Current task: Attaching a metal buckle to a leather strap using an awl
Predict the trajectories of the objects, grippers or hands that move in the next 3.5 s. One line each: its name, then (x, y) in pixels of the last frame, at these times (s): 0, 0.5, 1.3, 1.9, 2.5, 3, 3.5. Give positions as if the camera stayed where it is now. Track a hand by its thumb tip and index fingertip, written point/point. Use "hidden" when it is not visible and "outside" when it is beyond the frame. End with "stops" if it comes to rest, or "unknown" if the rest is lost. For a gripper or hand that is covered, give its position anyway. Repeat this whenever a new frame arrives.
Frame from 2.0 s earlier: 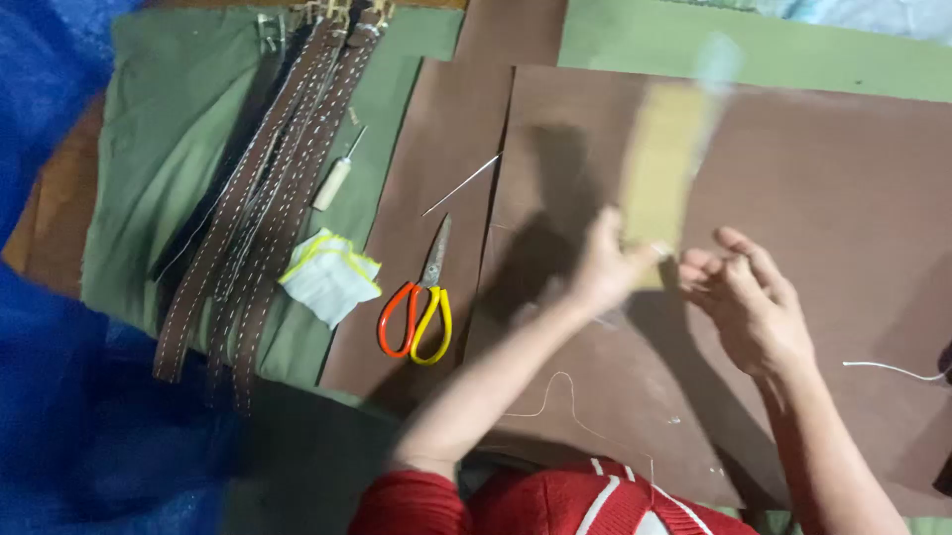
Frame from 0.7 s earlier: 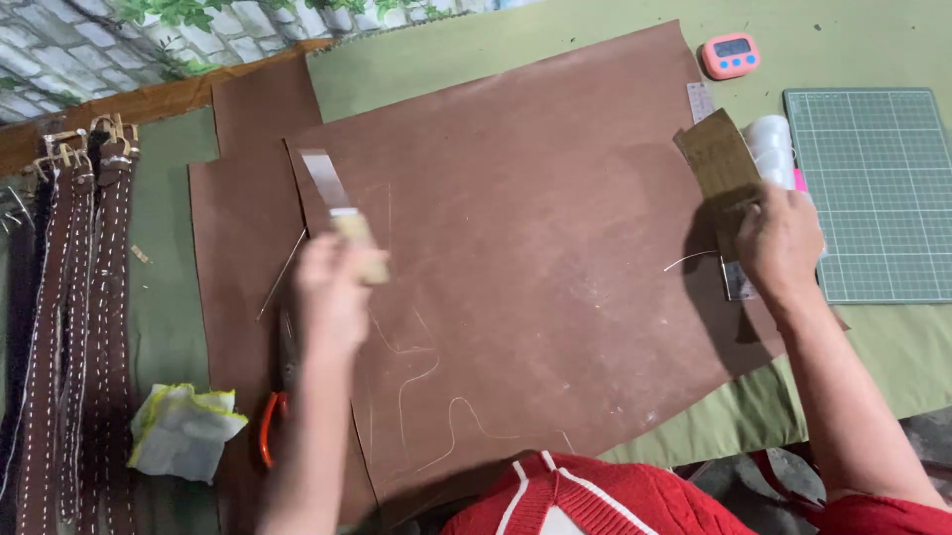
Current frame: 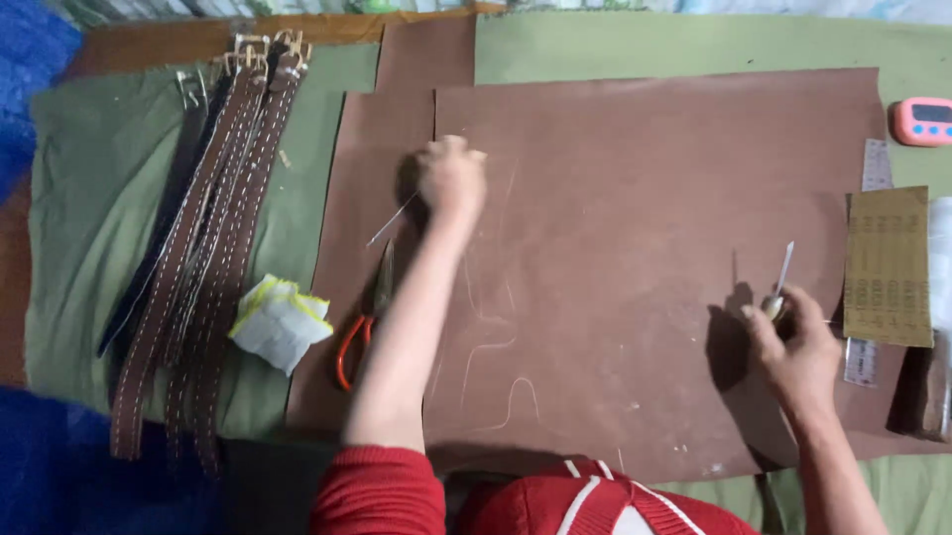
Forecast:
wooden-handled blade tool: (776, 297) (749, 308) (836, 299) stops
thin metal awl: (393, 220) (393, 220) (403, 206) (613, 248) (830, 267) (828, 338) (828, 338)
red and yellow scissors: (372, 309) (372, 309) (372, 309) (372, 309) (378, 319) (502, 349) (782, 489)
left hand: (479, 155)/(460, 151) (457, 92)/(451, 102) (389, 241)/(375, 247) (560, 338)/(557, 338) (402, 305)/(373, 298) (511, 328)/(491, 303) (673, 425)/(673, 393)
right hand: (752, 312)/(778, 290) (727, 319)/(743, 298) (696, 307)/(712, 282) (585, 289)/(587, 269) (816, 299)/(807, 290) (604, 399)/(608, 338) (751, 436)/(783, 383)

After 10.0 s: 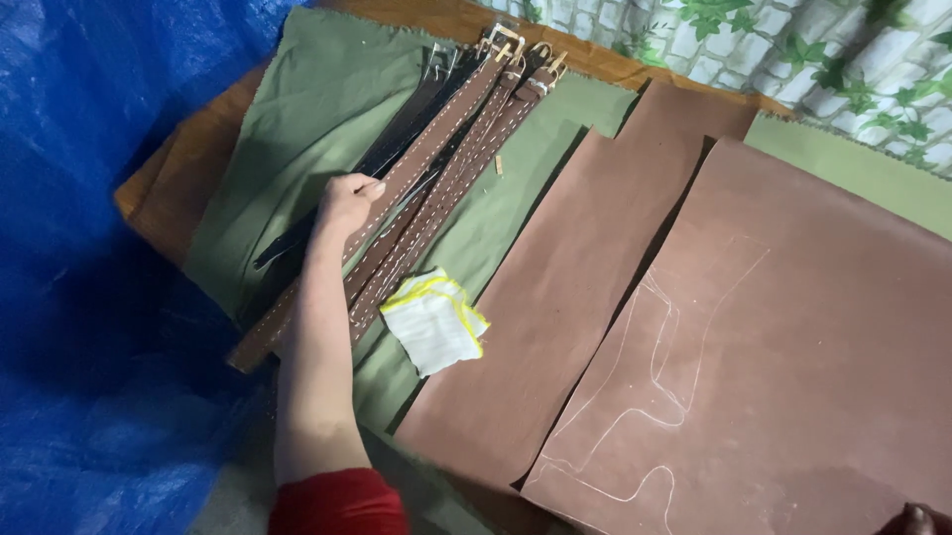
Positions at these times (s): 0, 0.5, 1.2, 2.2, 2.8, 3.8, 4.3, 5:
black leather strap with gold buckle: (379, 160) (366, 175) (378, 169) (372, 134) (374, 107) (782, 490) outside (708, 532)
left hand: (382, 187)/(383, 183) (348, 187)/(342, 186) (352, 188)/(351, 188) (357, 141)/(354, 135) (384, 95)/(380, 86) (676, 501)/(685, 482) (865, 451)/(821, 451) (822, 470)/(800, 426)

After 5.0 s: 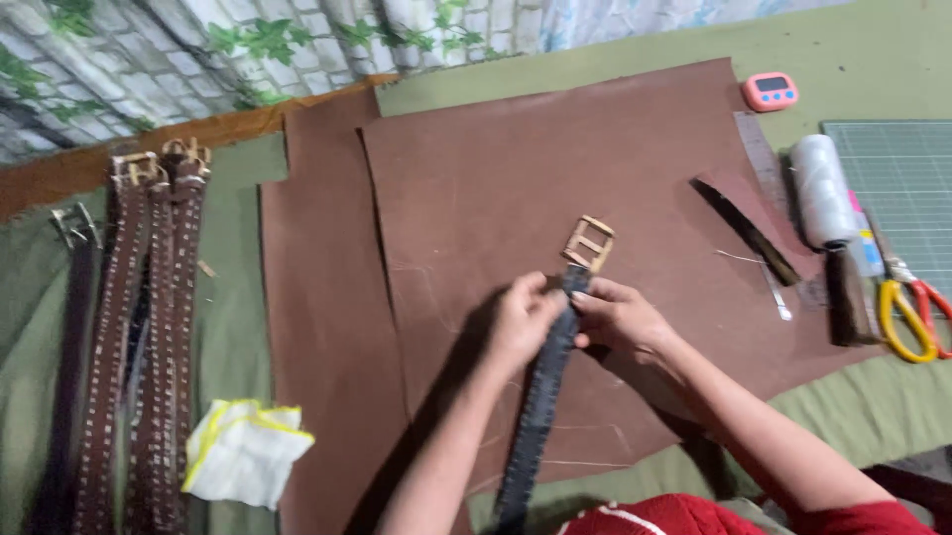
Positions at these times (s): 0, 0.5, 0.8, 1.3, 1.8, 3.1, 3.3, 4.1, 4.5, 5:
black leather strap with gold buckle: (538, 398) (535, 390) (557, 372) (566, 359) (569, 368) (566, 370) (566, 371) (574, 359) (564, 357) (557, 343)
left hand: (563, 293)/(543, 274) (571, 275)/(565, 272) (590, 255)/(579, 246) (589, 267)/(579, 259) (595, 259)/(585, 257) (593, 252)/(582, 248) (586, 256)/(576, 252) (582, 244)/(569, 236) (558, 224)/(549, 227) (513, 237)/(502, 229)
right hand: (564, 300)/(568, 300) (562, 267)/(569, 269) (601, 217)/(595, 232) (617, 204)/(609, 219) (610, 212)/(607, 208) (598, 235)/(598, 218) (596, 237)/(596, 215) (620, 220)/(614, 212) (583, 235)/(580, 227) (554, 227)/(561, 230)

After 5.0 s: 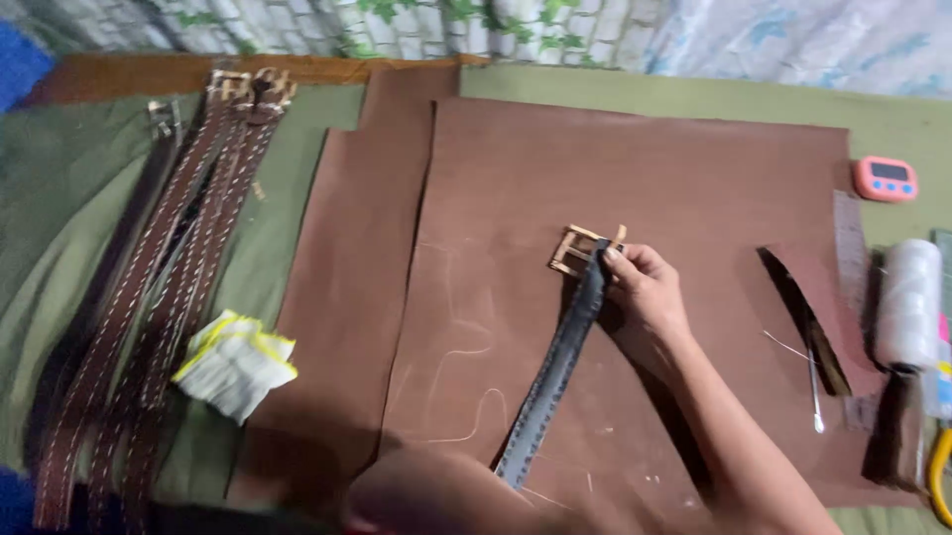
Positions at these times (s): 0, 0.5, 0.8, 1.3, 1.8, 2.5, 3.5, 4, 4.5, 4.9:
black leather strap with gold buckle: (556, 369) (558, 343) (570, 345) (553, 374) (546, 380) stops
left hand: (543, 247)/(534, 236) (520, 241)/(512, 231) (628, 252)/(618, 243) (574, 257)/(554, 245) (572, 223)/(558, 221) (589, 231)/(577, 229) (598, 249)/(597, 233) (607, 247)/(604, 248) (613, 259)/(607, 253) (613, 248)/(606, 253)
right hand: (591, 252)/(598, 257) (591, 253)/(598, 258) (610, 248)/(612, 235) (628, 249)/(624, 250) (599, 273)/(595, 266) (591, 273)/(586, 268) (599, 271)/(605, 259) (600, 273)/(606, 264) (602, 266)/(619, 245) (599, 270)/(609, 250)

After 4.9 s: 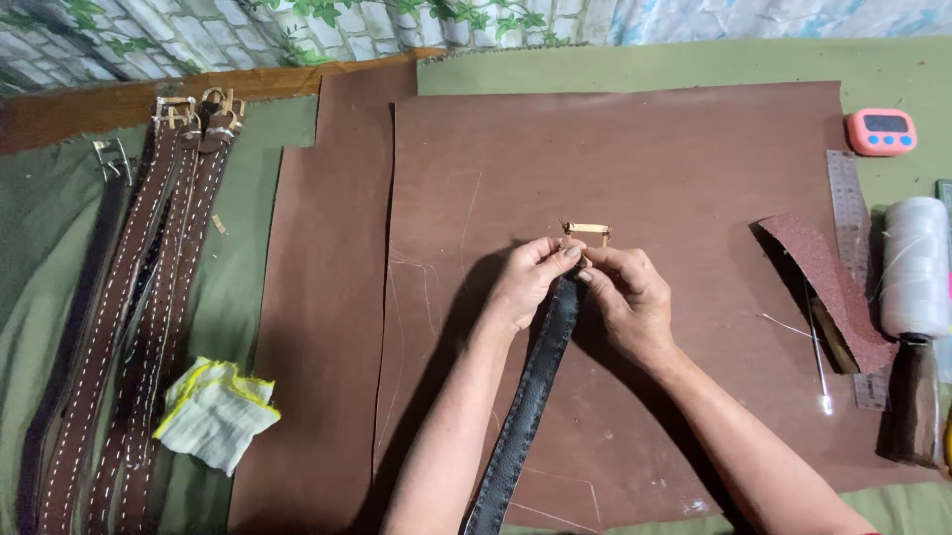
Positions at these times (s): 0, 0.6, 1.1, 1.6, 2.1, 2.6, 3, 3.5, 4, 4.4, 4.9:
black leather strap with gold buckle: (530, 398) (530, 399) (528, 400) (527, 400) (528, 395) (533, 393) (530, 395) (530, 391) (541, 383) stops
left hand: (592, 247)/(587, 251) (593, 263)/(587, 242) (588, 273)/(590, 236) (593, 275)/(591, 238) (593, 269)/(588, 232) (595, 267)/(592, 238) (595, 269)/(592, 240) (593, 257)/(577, 225) (606, 284)/(595, 274) (611, 284)/(596, 280) (603, 301)/(581, 300)
right hand: (580, 272)/(588, 250) (591, 261)/(598, 245) (588, 261)/(597, 243) (595, 259)/(598, 249) (590, 259)/(597, 245) (616, 242)/(613, 238) (613, 242)/(610, 242) (597, 249)/(598, 245) (636, 227)/(633, 233) (608, 243)/(615, 246) (605, 239)/(610, 244)

